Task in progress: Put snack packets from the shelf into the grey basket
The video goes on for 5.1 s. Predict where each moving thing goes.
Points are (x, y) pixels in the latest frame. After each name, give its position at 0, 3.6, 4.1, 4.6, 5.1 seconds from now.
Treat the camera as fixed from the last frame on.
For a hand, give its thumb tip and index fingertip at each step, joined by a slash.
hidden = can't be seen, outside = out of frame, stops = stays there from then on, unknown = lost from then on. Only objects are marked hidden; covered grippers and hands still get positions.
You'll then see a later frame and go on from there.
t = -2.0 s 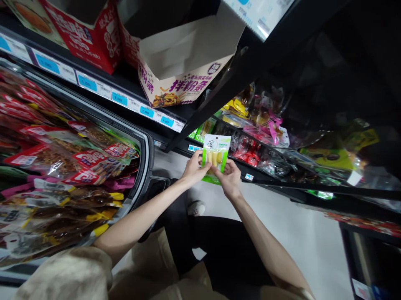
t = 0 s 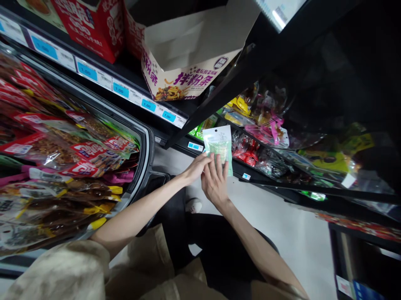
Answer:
green and white snack packet: hidden (210, 156) (221, 165) (220, 171) (219, 172)
right hand: (205, 174)/(203, 158) (219, 173)/(222, 167) (216, 176)/(216, 167) (214, 179)/(218, 169) (213, 179)/(217, 170)

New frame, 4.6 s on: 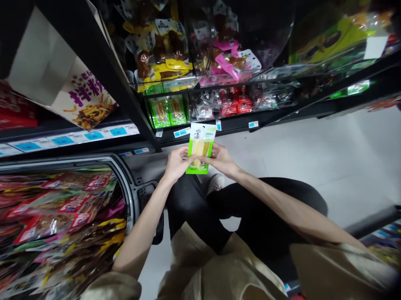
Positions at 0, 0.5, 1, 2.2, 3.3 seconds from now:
green and white snack packet: (200, 148) (201, 150) (199, 149) (188, 139) (185, 140)
left hand: (201, 156)/(196, 152) (200, 157)/(196, 153) (196, 157)/(194, 152) (176, 136)/(199, 142) (194, 147)/(186, 140)
right hand: (197, 160)/(200, 147) (196, 161)/(199, 148) (195, 161)/(198, 147) (193, 171)/(181, 160) (191, 163)/(188, 157)

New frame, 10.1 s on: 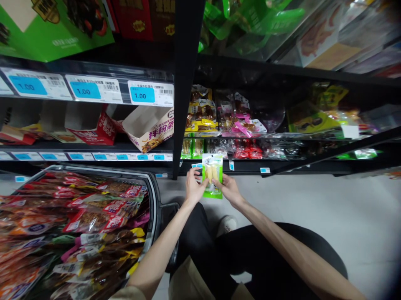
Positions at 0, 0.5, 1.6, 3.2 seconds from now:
green and white snack packet: (212, 175) (209, 165) (205, 171) (201, 159)
left hand: (209, 180)/(200, 169) (215, 177)/(213, 169) (204, 174)/(205, 174) (200, 175)/(197, 177)
right hand: (211, 180)/(210, 176) (212, 182)/(209, 171) (198, 207)/(194, 191) (200, 162)/(202, 158)

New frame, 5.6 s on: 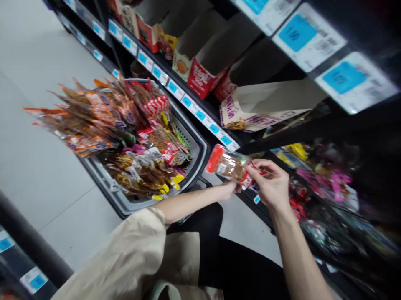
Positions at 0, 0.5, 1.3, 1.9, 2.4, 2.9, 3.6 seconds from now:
red and clear packet of brown snack: (229, 166) (270, 210) (275, 202) (276, 204) (277, 202) (282, 201) (274, 188)
left hand: (241, 177)/(243, 179) (267, 217)/(258, 214) (259, 216)/(258, 206) (258, 215)/(254, 207) (259, 208)/(258, 200) (265, 213)/(273, 197) (271, 197)/(269, 192)
right hand: (247, 167)/(252, 168) (285, 204)/(284, 206) (271, 211)/(265, 208) (264, 215)/(265, 212) (264, 213)/(265, 210) (263, 210)/(266, 207) (249, 210)/(265, 202)

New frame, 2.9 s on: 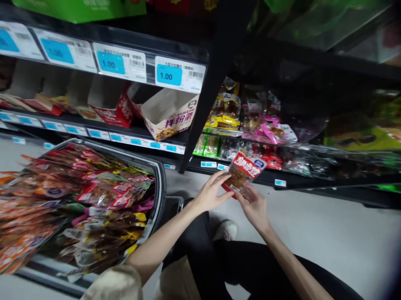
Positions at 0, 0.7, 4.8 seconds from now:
red and clear packet of brown snack: (242, 173) (226, 168) hidden
left hand: (234, 194)/(233, 175) (224, 180)/(227, 173) (222, 199)/(223, 197)
right hand: (234, 191)/(239, 184) (224, 199)/(223, 187) (129, 100)/(133, 104)

